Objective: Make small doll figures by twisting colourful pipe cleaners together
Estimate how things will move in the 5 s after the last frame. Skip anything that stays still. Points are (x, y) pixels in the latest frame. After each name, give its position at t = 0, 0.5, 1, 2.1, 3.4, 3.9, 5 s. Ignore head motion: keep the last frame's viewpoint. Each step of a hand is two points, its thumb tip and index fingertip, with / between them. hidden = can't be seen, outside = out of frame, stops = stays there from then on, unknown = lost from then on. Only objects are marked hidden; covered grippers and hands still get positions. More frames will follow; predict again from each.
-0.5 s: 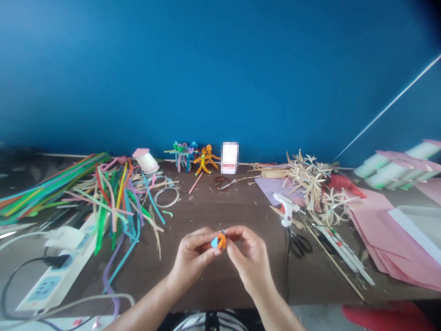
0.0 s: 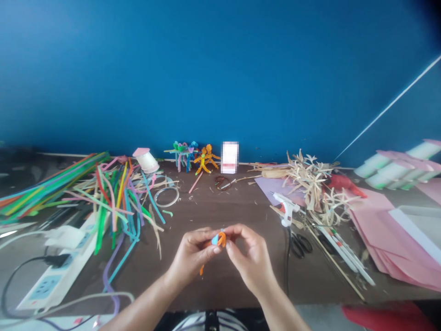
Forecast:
orange pipe cleaner doll with a blue head: (217, 243) (216, 241) (215, 241) (216, 241) (217, 243) (218, 242) (220, 223)
left hand: (221, 249)/(225, 234) (219, 245)/(223, 232) (220, 240)/(225, 231) (224, 231)/(226, 229) (224, 231)/(225, 238) (223, 230)/(225, 237) (219, 216)/(223, 214)
right hand: (228, 242)/(223, 237) (225, 240)/(221, 236) (223, 238)/(223, 237) (232, 222)/(230, 228) (230, 228)/(222, 219) (229, 226)/(220, 219) (221, 230)/(220, 234)

